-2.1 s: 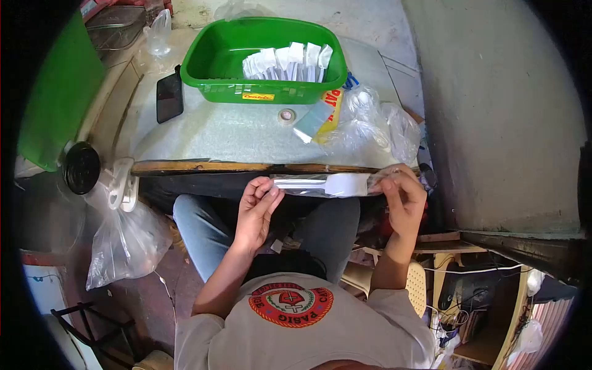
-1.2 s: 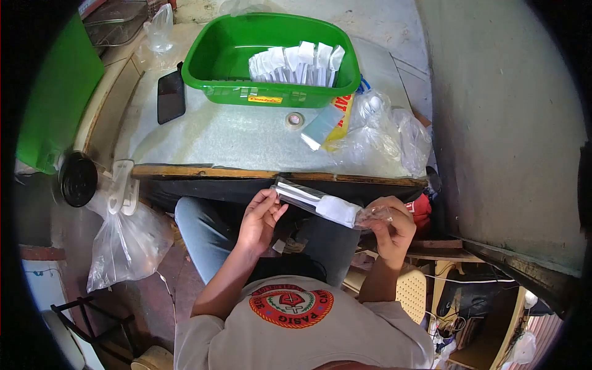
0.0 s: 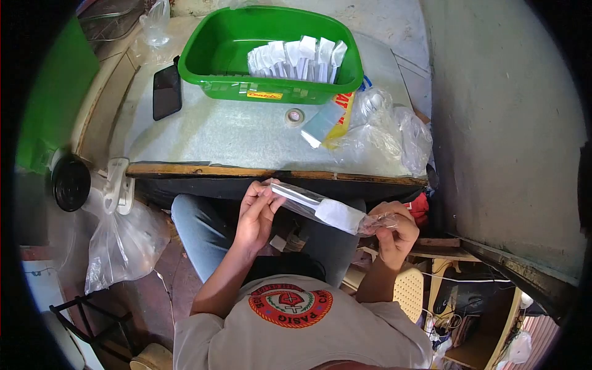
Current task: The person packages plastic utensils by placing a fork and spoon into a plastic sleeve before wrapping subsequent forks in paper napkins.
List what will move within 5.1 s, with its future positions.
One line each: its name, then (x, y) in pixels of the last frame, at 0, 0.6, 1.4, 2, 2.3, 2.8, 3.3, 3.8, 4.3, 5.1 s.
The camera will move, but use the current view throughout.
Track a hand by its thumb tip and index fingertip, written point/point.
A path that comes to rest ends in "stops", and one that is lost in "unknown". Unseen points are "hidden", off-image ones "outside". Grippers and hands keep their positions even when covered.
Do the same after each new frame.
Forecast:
clear plastic sleeve with napkin-wrapped white utensils: (323, 208) (327, 210) (336, 213) (339, 210) (339, 221) (327, 227) (326, 229) (322, 227) (320, 226) (319, 223)
left hand: (266, 190)/(265, 194) (265, 190)/(264, 182) (281, 201)/(275, 197) (291, 216)/(293, 200) (328, 234)/(337, 196) (348, 232)/(354, 221) (341, 235)/(344, 229) (337, 235)/(343, 226) (333, 232)/(338, 226) (331, 226)/(339, 219)
right hand: (371, 230)/(370, 224) (380, 221)/(379, 216) (388, 215)/(387, 212) (370, 206)/(371, 204) (360, 217)/(361, 215) (373, 211)/(388, 206) (386, 217)/(396, 209) (382, 216)/(388, 195) (380, 200)/(377, 189) (367, 193)/(377, 181)

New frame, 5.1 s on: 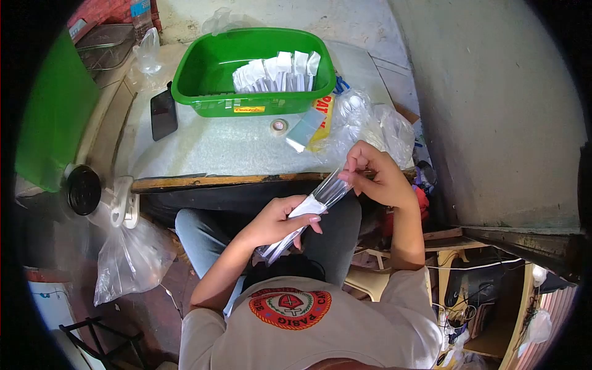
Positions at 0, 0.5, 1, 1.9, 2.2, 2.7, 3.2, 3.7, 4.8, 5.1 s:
clear plastic sleeve with napkin-wrapped white utensils: (303, 215) (308, 203) (304, 202) (296, 201) (294, 203) (294, 198) (290, 193) (291, 196) (302, 191) (309, 188)
left hand: (315, 217)/(323, 211) (304, 208)/(314, 191) (295, 196)/(293, 189) (291, 191)/(285, 185) (289, 187)/(279, 175) (286, 191)/(275, 173) (283, 186)/(277, 178) (280, 201)/(294, 195) (295, 198)/(299, 186) (299, 200)/(289, 175)
right hand: (343, 182)/(351, 169) (311, 217)/(311, 184) (303, 208)/(300, 202) (305, 195)/(309, 189) (303, 194)/(306, 186) (303, 190)/(307, 186) (297, 206)/(303, 180) (292, 203)/(292, 194) (310, 197)/(303, 186) (313, 197)/(301, 182)

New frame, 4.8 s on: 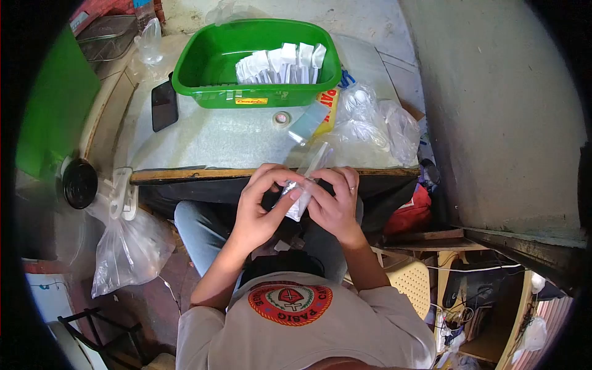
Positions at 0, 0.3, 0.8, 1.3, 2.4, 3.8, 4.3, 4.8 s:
clear plastic sleeve with napkin-wrapped white utensils: (303, 187) (310, 184) (321, 179) (319, 176) (312, 200) (287, 194) (282, 196) (280, 196)
left hand: (295, 194)/(300, 181) (300, 196)/(290, 170) (303, 200)/(297, 173) (302, 206)/(304, 184) (295, 227)/(296, 212) (273, 223)/(269, 206) (268, 224)/(263, 208) (267, 223)/(262, 207)
right hand: (311, 193)/(304, 182) (314, 193)/(302, 177) (315, 210)/(338, 194) (316, 203)/(331, 193) (332, 160)/(341, 146) (329, 149)/(333, 142) (302, 108)/(307, 110) (295, 98)/(294, 98)

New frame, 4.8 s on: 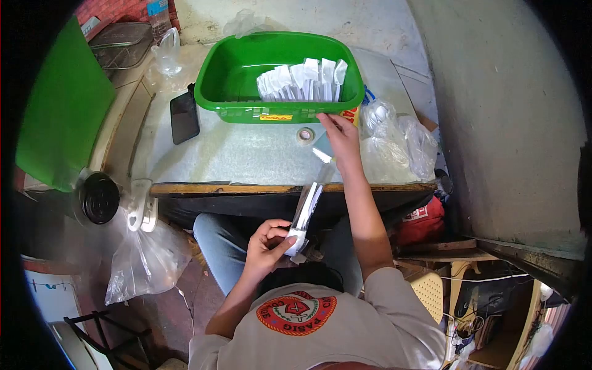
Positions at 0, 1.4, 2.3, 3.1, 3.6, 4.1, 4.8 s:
clear plastic sleeve with napkin-wrapped white utensils: (306, 214) (307, 216) (344, 209) (358, 204) (358, 207) (371, 199) (368, 201)
left hand: (293, 240)/(288, 224) (295, 240)/(290, 225) (341, 203)/(337, 179) (354, 201)/(351, 180) (360, 199)/(359, 175) (371, 197)/(370, 174) (371, 194)/(370, 172)
right hand: (320, 116)/(319, 116) (335, 86)/(331, 92) (361, 201)/(363, 199) (391, 199)/(385, 202) (377, 216)/(376, 216) (389, 199)/(388, 197) (390, 214)/(389, 215)

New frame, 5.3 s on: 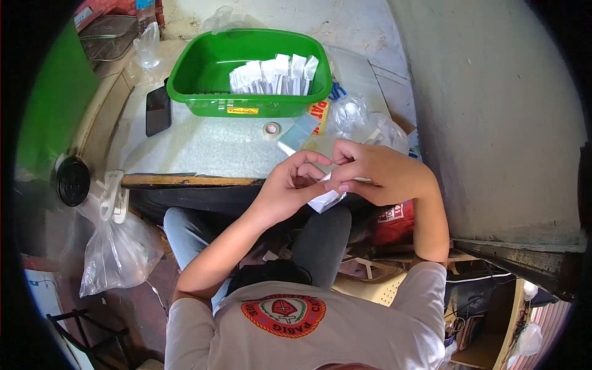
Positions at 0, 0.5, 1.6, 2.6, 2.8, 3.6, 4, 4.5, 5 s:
clear plastic sleeve with napkin-wrapped white utensils: (330, 189) (330, 188) (325, 190) (313, 190) (307, 196) (295, 179) (298, 173) (299, 188) (298, 183)
left hand: (328, 187)/(329, 164) (326, 186)/(326, 164) (328, 186)/(326, 162) (307, 190)/(306, 159) (303, 195)/(307, 161) (285, 169)/(276, 167) (282, 165)/(275, 157) (286, 164)/(287, 153) (283, 159)/(282, 147)
right hand: (344, 189)/(343, 188) (345, 183)/(342, 180) (341, 194)/(340, 192) (340, 186)/(323, 181) (336, 193)/(318, 181) (304, 192)/(317, 167) (305, 188)/(321, 164) (313, 197)/(326, 170) (322, 212)/(336, 186)

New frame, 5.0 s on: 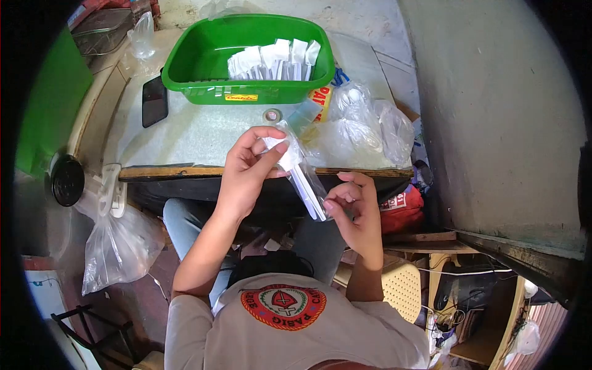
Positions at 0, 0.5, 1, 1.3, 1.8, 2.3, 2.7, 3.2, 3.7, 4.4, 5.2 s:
clear plastic sleeve with napkin-wrapped white utensils: (299, 173) (301, 175) (304, 181) (305, 182) (305, 182) (300, 178) (308, 187) (308, 187) (308, 186) (302, 180) (305, 177)
left hand: (283, 148)/(282, 135) (290, 154)/(289, 139) (297, 165)/(299, 149) (297, 167)/(299, 149) (296, 166)/(295, 150) (290, 162)/(288, 147) (304, 173)/(303, 158) (299, 168)/(296, 154) (297, 171)/(295, 154) (299, 170)/(289, 149) (305, 182)/(297, 162)
right hand: (325, 204)/(340, 176) (326, 202)/(330, 192) (306, 184)/(305, 181) (312, 184)/(312, 180) (313, 188)/(312, 185) (316, 199)/(314, 197) (311, 183)/(308, 179) (312, 188)/(312, 184) (312, 190)/(312, 186) (313, 191)/(314, 186) (305, 194)/(318, 195)

